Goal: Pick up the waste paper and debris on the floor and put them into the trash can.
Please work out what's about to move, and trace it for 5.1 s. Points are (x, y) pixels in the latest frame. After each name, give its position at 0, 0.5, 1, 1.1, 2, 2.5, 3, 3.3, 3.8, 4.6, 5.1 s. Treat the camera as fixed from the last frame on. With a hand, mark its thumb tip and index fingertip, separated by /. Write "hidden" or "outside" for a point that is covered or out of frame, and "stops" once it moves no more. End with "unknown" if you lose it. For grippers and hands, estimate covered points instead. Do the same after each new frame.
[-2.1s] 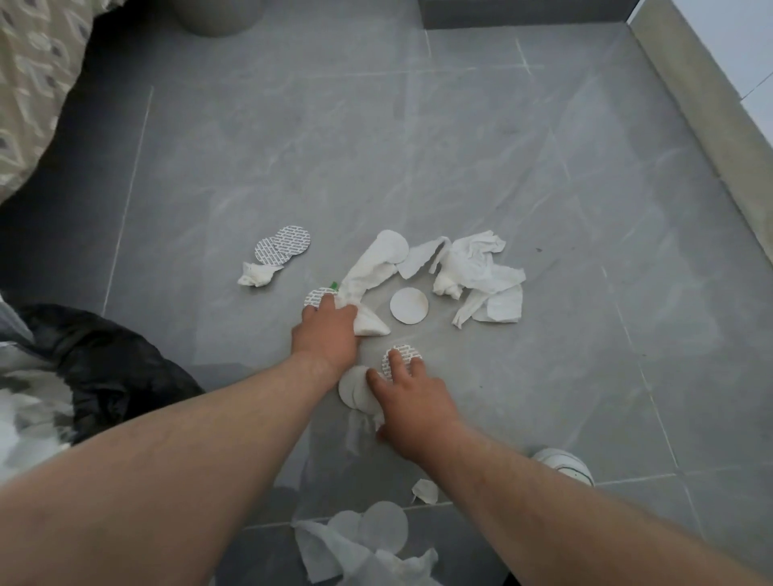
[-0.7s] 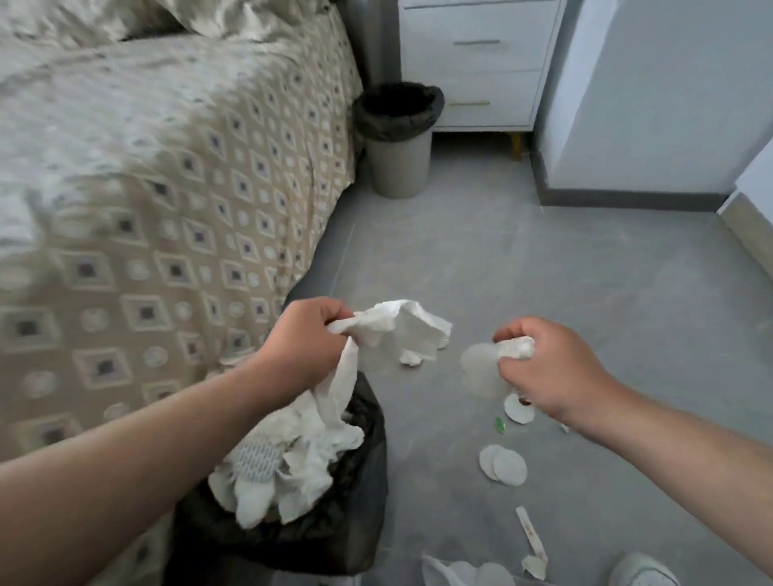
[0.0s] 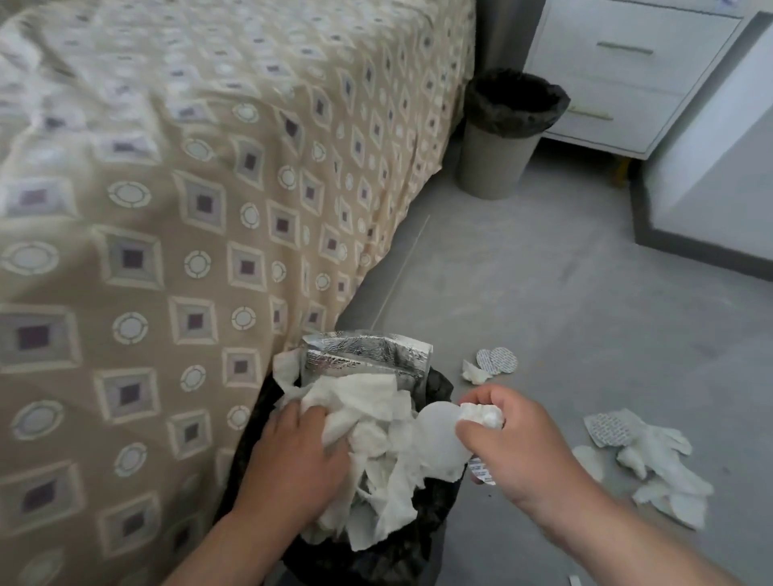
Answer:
bunch of round seals and tissue: (453, 437) (403, 447) hidden hidden hidden hidden hidden hidden hidden hidden hidden
printed round seals with tissue wad: (489, 364) (489, 364) (489, 364) (489, 364) (501, 360) (520, 419) (522, 462) (567, 437) (389, 366) hidden hidden
clump of crumpled white tissues: (662, 469) (662, 469) (662, 469) (662, 469) (662, 469) (649, 462) (605, 558) (625, 507) (526, 413) (354, 422) (317, 416)
left hand: (339, 439)/(324, 415) (313, 431)/(317, 390) (379, 483)/(350, 379) (362, 478)/(351, 382) (512, 391)/(508, 359) (523, 455)/(530, 414) (529, 470)/(527, 465) (558, 431)/(555, 435) (392, 370)/(390, 377) (335, 440)/(311, 393) unknown
right hand: (464, 431)/(453, 415) (412, 369)/(400, 339) (369, 474)/(364, 386) (383, 465)/(382, 379) (652, 548)/(639, 511) (614, 499)/(614, 433) (648, 551)/(630, 540) (677, 514)/(671, 520) (575, 428)/(575, 433) (394, 440)/(384, 363) (372, 475)/(355, 396)

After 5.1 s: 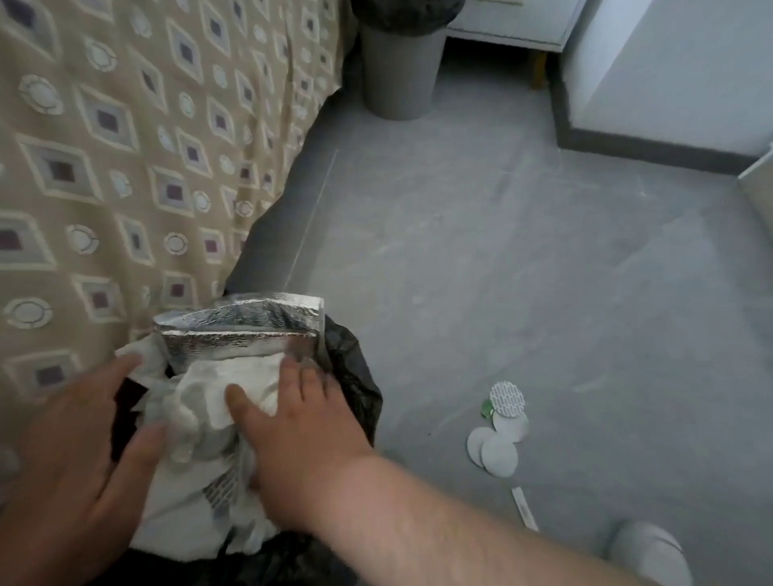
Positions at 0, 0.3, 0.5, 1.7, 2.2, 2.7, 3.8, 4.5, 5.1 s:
stack of round white seals: (498, 441) (498, 441) (498, 441) (498, 442) (523, 446) hidden (415, 375) (309, 368) (264, 388)
flat white tissue with round seals: (460, 575) (460, 575) (460, 575) outside outside (515, 495) (176, 374) (203, 375) (195, 376)
right hand: (266, 461)/(229, 376) (498, 363)/(503, 291) (602, 395)/(605, 355) (508, 464)/(490, 433) (515, 472)/(501, 437) (523, 428)/(519, 412) (434, 377)/(419, 341) (323, 367)/(284, 330) (509, 402)/(491, 364)

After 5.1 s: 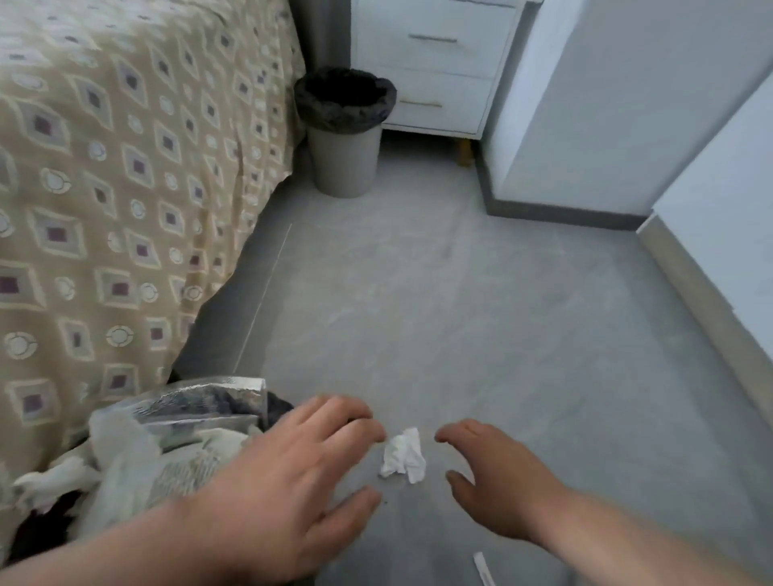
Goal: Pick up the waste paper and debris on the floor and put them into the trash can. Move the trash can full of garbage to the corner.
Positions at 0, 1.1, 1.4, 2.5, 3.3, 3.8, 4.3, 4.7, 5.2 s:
black-lined trash can full of paper: (169, 465) (169, 465) (169, 465) (169, 465) (169, 465) (169, 465) (309, 495) (312, 496) (387, 393)
small white tissue wad: (403, 455) (445, 513) (442, 441) hidden hidden hidden hidden hidden hidden
paper strip with scrap: (484, 569) (473, 575) outside (286, 439) (253, 564) (253, 564) hidden hidden hidden
left hand: (379, 492)/(386, 441) (439, 504)/(441, 497) (433, 434)/(439, 435) (157, 544)/(137, 570) (98, 568)/(98, 525) (169, 462)/(161, 431) (211, 429)/(218, 416) (138, 447)/(187, 432) (272, 234)/(320, 213)
right hand: (445, 463)/(428, 426) outside/(483, 564) outside (249, 472)/(247, 452) (229, 490)/(223, 493) (411, 408)/(403, 396) (389, 414)/(388, 438) (392, 399)/(360, 418) (531, 269)/(497, 250)

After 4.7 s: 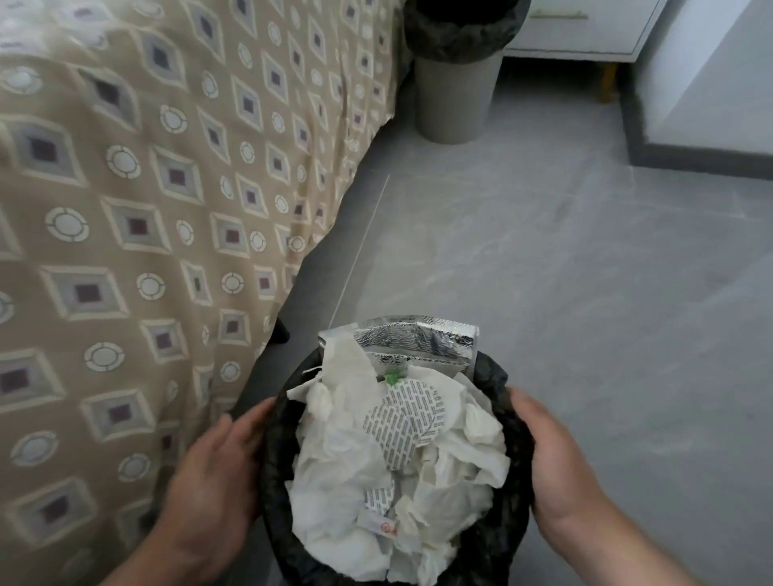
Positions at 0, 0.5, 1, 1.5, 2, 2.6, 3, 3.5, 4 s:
black-lined trash can full of paper: (396, 459) (598, 299) hidden hidden hidden hidden hidden hidden hidden
left hand: (244, 401)/(287, 388) (398, 177)/(459, 149) unknown
right hand: (507, 389)/(463, 403) outside/(726, 210) unknown

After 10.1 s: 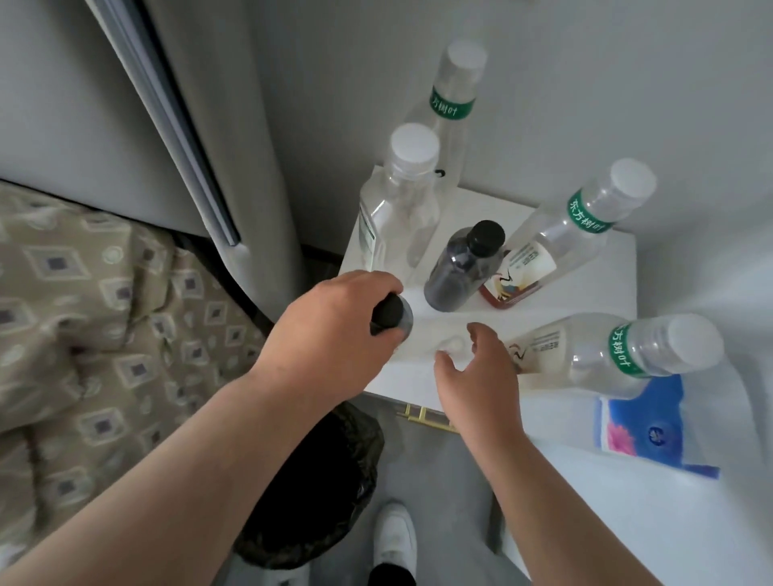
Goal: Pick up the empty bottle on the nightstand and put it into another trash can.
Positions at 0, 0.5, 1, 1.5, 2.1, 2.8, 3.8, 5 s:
small dark bottle with black cap: (391, 317) (308, 366) (264, 445) hidden hidden hidden hidden hidden
tiny clear bottle with white cap: (454, 350) (451, 351) (323, 467) (317, 446) (311, 459) (323, 438) hidden hidden
clear square bottle with white cap: (399, 211) (399, 211) (399, 211) (399, 211) (399, 211) (399, 211) (399, 211) (266, 251)
clear tea bottle with green neck band: (598, 354) (598, 354) (598, 354) (598, 354) (598, 354) (598, 354) (598, 354) (554, 343)
left hand: (402, 321)/(397, 297) (305, 383)/(288, 314) (248, 440)/(240, 408) (270, 441)/(279, 434) (279, 458)/(278, 429) (226, 487)/(234, 453) (366, 297)/(347, 248) (192, 188)/(108, 78)
right hand: (445, 349)/(469, 318) (441, 354)/(441, 352) (315, 470)/(317, 462) (314, 436)/(314, 446) (309, 449)/(308, 460) (320, 445)/(326, 445) (610, 362)/(620, 332) (686, 357)/(755, 255)

